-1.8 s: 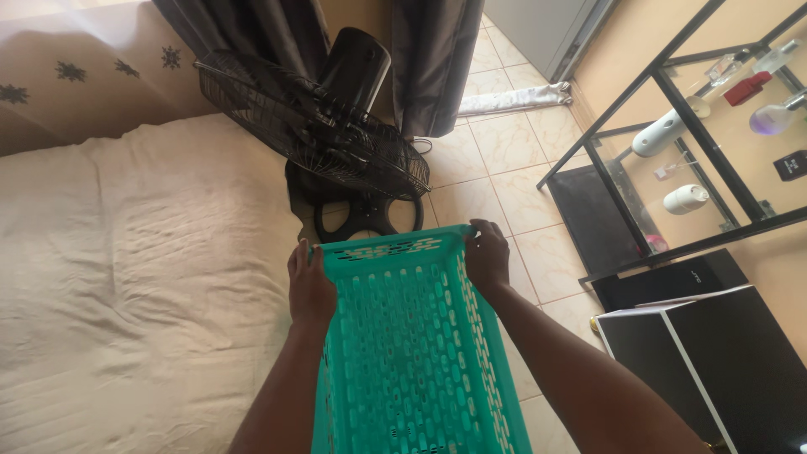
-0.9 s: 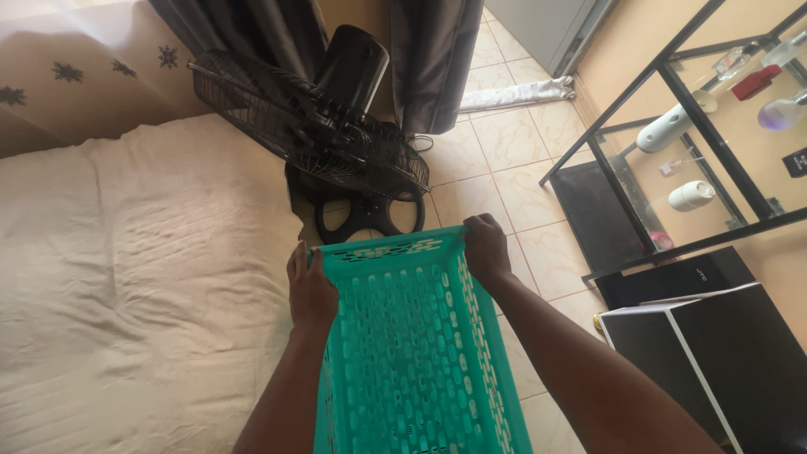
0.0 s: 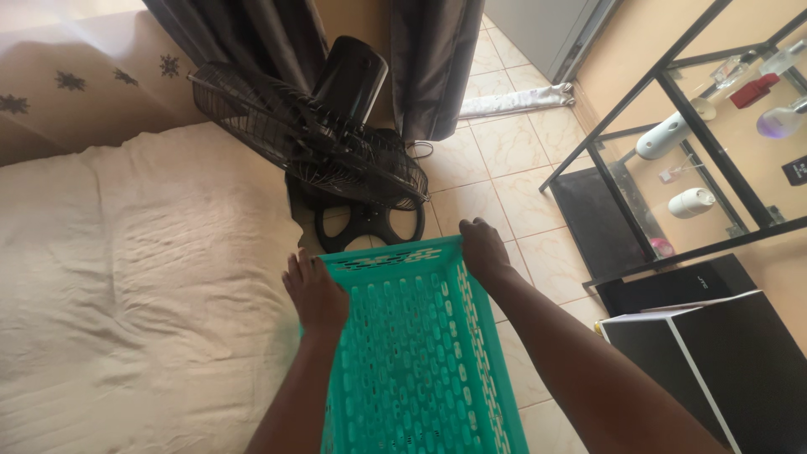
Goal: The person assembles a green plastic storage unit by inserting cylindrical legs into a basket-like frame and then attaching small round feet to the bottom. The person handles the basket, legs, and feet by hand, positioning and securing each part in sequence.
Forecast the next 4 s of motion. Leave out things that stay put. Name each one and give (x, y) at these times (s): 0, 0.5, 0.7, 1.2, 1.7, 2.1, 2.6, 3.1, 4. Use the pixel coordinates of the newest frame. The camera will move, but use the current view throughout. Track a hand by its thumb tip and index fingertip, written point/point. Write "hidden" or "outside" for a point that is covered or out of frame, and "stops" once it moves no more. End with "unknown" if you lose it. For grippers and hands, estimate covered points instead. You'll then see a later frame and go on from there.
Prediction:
left hand: (326, 283)/(314, 259) (397, 277)/(402, 242) stops

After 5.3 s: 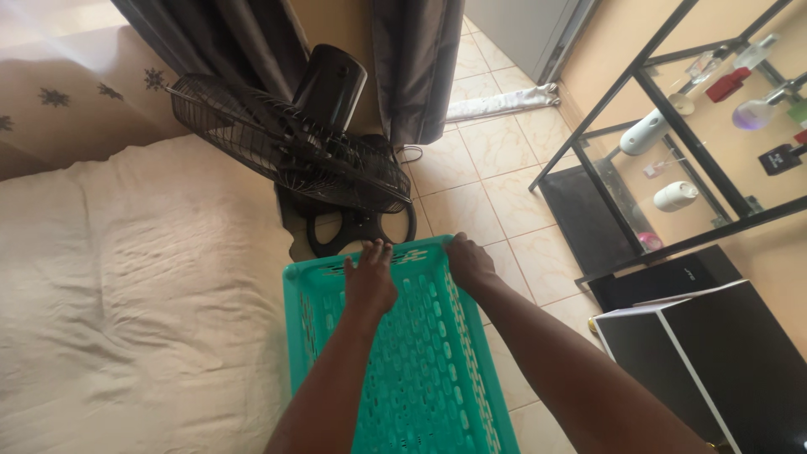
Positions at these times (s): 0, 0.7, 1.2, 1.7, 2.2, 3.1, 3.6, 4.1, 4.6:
green plastic basket storage rack: (393, 357) (390, 369) (394, 376) (392, 388) (390, 414) (391, 437) (400, 417) (427, 418) (446, 421)
left hand: (378, 280)/(386, 244) (356, 339)/(361, 311) (357, 393)/(357, 362) (351, 439)/(352, 407) outside outside outside outside outside
right hand: (445, 244)/(459, 248) (455, 285)/(464, 281) (460, 323)/(470, 313) (474, 367)/(482, 357) (492, 437)/(494, 420) outside outside/(532, 443) outside/(555, 442) outside/(574, 445)

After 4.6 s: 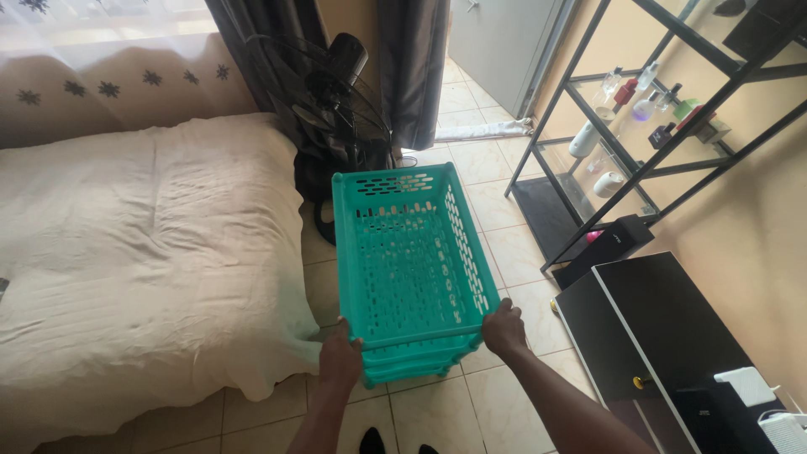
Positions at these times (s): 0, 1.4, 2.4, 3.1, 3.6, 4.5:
left hand: (359, 337)/(339, 314) (355, 333)/(338, 332) (353, 338)/(340, 336) (353, 343)/(342, 335) (358, 344)/(347, 328) (359, 345)/(355, 328)
right hand: (490, 314)/(506, 306) (496, 319)/(499, 310) (487, 314)/(496, 313) (483, 312)/(499, 321) (481, 317)/(503, 310) (494, 327)/(490, 315)

